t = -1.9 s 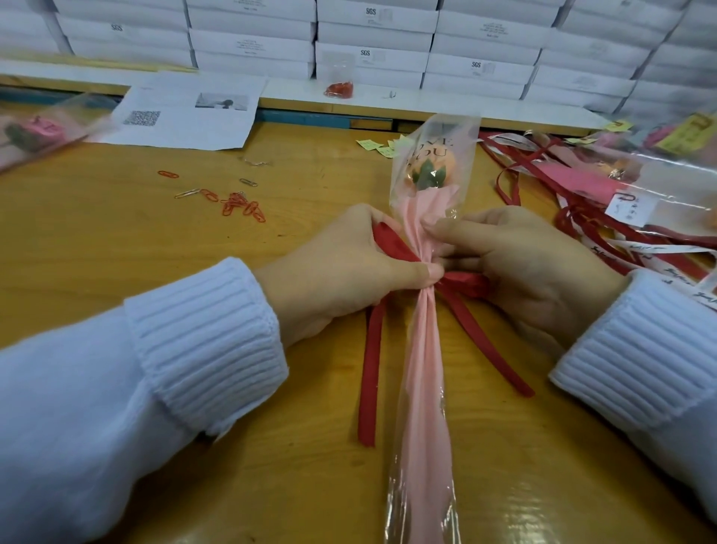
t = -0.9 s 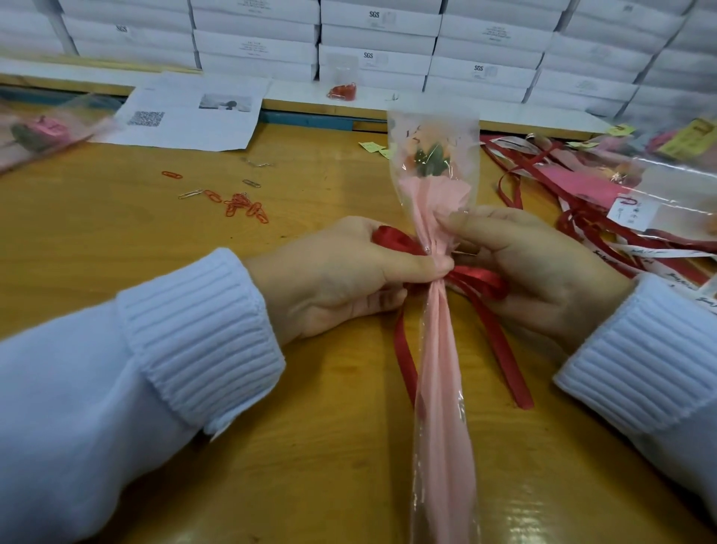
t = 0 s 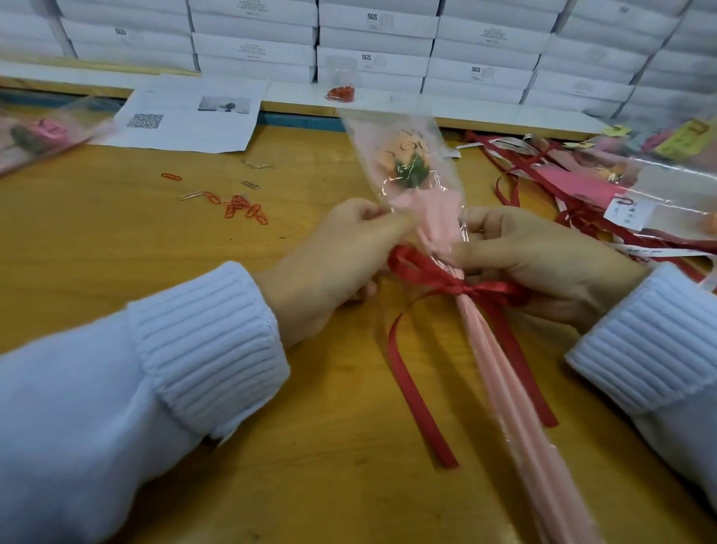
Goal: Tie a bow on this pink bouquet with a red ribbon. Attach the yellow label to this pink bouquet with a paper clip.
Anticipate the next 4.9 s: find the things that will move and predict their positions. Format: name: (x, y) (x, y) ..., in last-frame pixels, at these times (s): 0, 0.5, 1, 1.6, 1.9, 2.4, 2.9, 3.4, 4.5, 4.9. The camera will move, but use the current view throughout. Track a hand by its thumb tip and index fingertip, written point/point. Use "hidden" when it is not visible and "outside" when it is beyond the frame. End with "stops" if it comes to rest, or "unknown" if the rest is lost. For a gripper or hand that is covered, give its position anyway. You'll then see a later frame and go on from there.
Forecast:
orange rose bouquet in pink wrapping: (450, 267) (450, 300) (450, 333) (483, 366) (505, 370) (500, 395) (497, 392) (514, 409) stops
red ribbon: (459, 288) (479, 354) (501, 430) (569, 504) (615, 504) (553, 536) (536, 538) hidden hidden hidden
yellow paper label: hidden (433, 164) (433, 164) (433, 164) (433, 164) (433, 164) (433, 164) (433, 164) (445, 216) (437, 202)
left hand: (428, 204)/(407, 218) (294, 149)/(295, 165) (343, 201)/(343, 201) (355, 206)/(352, 190) (351, 215)/(356, 198) (365, 215)/(370, 215) (361, 209)/(357, 233) (379, 221)/(372, 247) stops

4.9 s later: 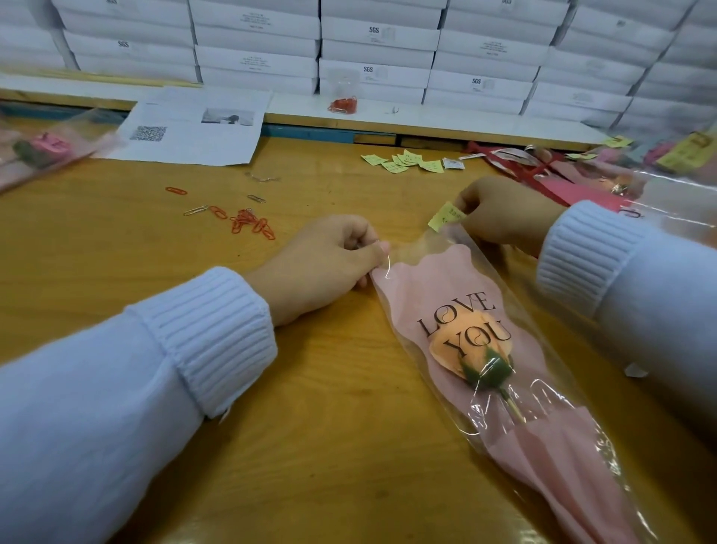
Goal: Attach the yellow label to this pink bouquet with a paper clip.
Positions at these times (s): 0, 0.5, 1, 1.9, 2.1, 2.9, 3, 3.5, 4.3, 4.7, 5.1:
orange rose bouquet in pink wrapping: (531, 430) (529, 425) (537, 430) (535, 439) (538, 440) (562, 469) (567, 468) (576, 481) (564, 475) (563, 475) (568, 478)
yellow paper label: (446, 216) (429, 191) (408, 262) (403, 262) (402, 258) (422, 257) (424, 253) (420, 255) (418, 259) (422, 262) (421, 268)
left hand: (393, 237)/(386, 260) (380, 229)/(385, 258) (403, 232)/(396, 254) (398, 246)/(407, 253) (396, 236)/(408, 246) (408, 241)/(415, 233) (409, 241)/(416, 232) (420, 248)/(407, 259) (413, 244)/(414, 244) (418, 244)/(413, 248) (412, 242)/(412, 249)
right hand: (439, 224)/(443, 217) (429, 190)/(434, 187) (412, 245)/(398, 228) (413, 227)/(407, 245) (414, 225)/(411, 246) (426, 239)/(411, 232) (430, 234)/(419, 226) (417, 234)/(410, 226) (426, 227)/(408, 220) (431, 221)/(409, 224) (417, 246)/(410, 247)

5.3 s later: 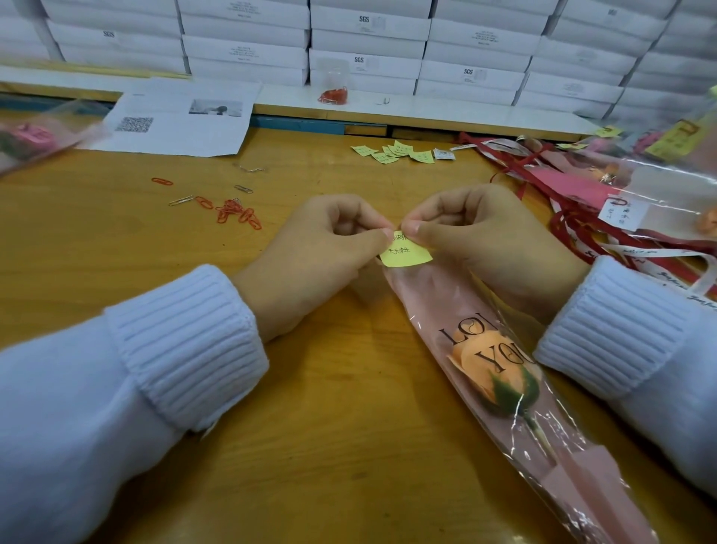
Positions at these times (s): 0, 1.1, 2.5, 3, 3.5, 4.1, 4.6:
left hand: (394, 230)/(401, 233) (397, 239)/(398, 241) (395, 242)/(393, 242) (399, 249)/(394, 243) (395, 241)/(393, 243) (346, 191)/(347, 190) (280, 212)/(263, 213)
right hand: (403, 227)/(395, 230) (404, 237)/(399, 238) stops

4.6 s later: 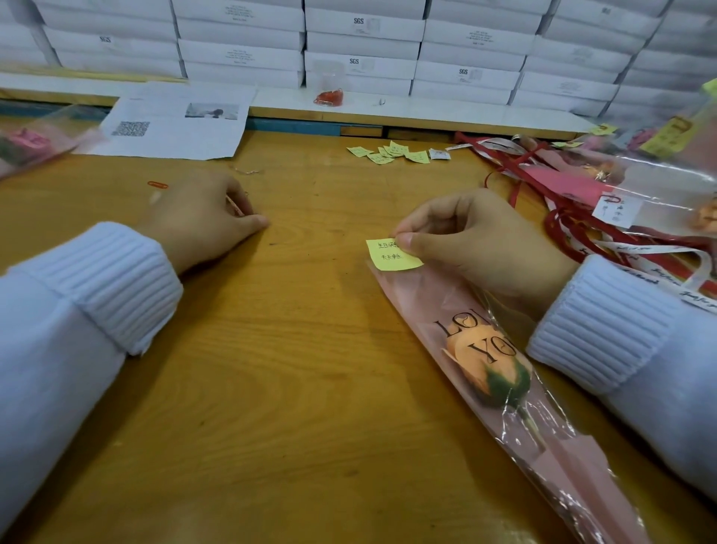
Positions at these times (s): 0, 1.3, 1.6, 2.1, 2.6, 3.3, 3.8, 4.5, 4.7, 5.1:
orange rose bouquet in pink wrapping: (541, 446) (540, 447) (539, 454) (539, 454) (539, 453) (541, 451) (541, 451) (539, 452) (538, 451) (547, 460)
red paper clip: hidden (351, 216) (383, 227) (382, 234) (381, 234) (383, 246) (389, 250) (392, 239) (389, 238) (394, 243)
left hand: (275, 214)/(258, 215) (347, 202)/(349, 196) (383, 208)/(378, 216) (385, 219)/(390, 225) (383, 216)/(394, 217) (381, 238)/(396, 236) (389, 242)/(397, 238) (384, 224)/(396, 256) (385, 227)/(391, 257) (388, 233)/(397, 251)
right hand: (394, 238)/(390, 242) (393, 231)/(388, 233) (383, 234)/(383, 220) (384, 238)/(387, 221) (388, 233)/(389, 221) (388, 234)/(388, 225) (389, 236)/(386, 228) (394, 224)/(379, 224) (385, 238)/(378, 227) (388, 250)/(389, 242)

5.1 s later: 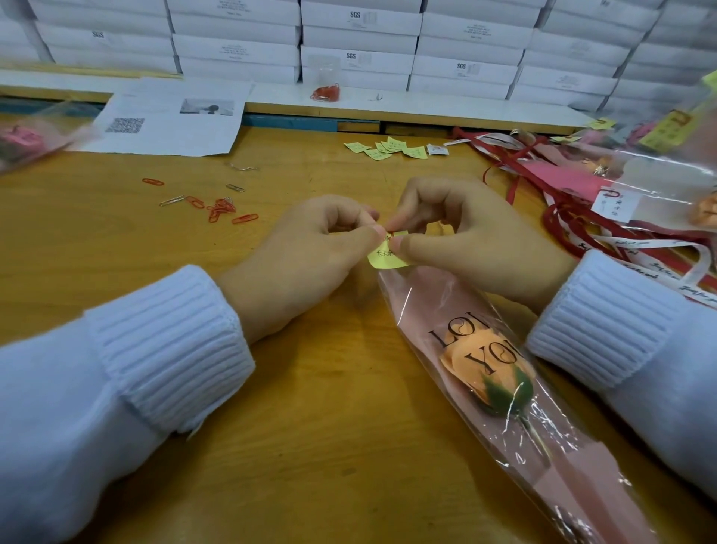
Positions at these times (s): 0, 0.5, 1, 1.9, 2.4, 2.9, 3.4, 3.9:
orange rose bouquet in pink wrapping: (546, 455) (547, 454) (543, 452) (547, 454) (548, 457) (547, 454) (547, 451) (531, 428)
yellow paper label: (387, 254) (387, 251) (387, 251) (391, 249) (394, 253) (394, 247) (390, 246) (374, 240)
left hand: (385, 229)/(394, 247) (384, 228)/(390, 244) (382, 224)/(387, 244) (391, 223)/(393, 248) (393, 231)/(378, 259) (391, 221)/(396, 241) (387, 217)/(393, 229) (417, 279)/(434, 258)
right hand: (385, 246)/(386, 237) (392, 245)/(391, 238) (392, 245)/(395, 236) (399, 222)/(389, 214) (397, 218)/(384, 210) (397, 212)/(387, 209) (393, 216)/(383, 211) (404, 190)/(390, 182)

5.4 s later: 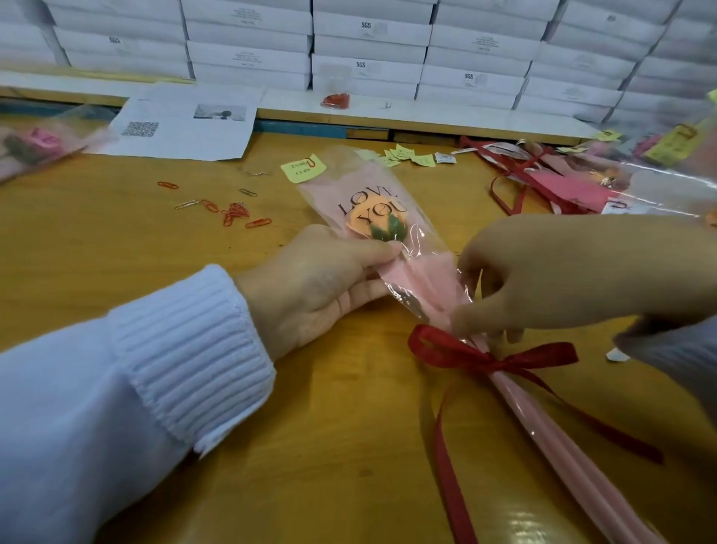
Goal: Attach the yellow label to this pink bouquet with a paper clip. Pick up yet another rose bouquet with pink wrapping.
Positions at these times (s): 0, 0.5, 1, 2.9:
orange rose bouquet in pink wrapping: (448, 314) (487, 239) hidden outside
red ribbon: (488, 363) (504, 291) hidden hidden
yellow paper label: (303, 169) (282, 181) hidden (664, 125)
red paper clip: (310, 163) (285, 171) hidden hidden
left hand: (404, 249)/(405, 244) (412, 233)/(410, 236) unknown

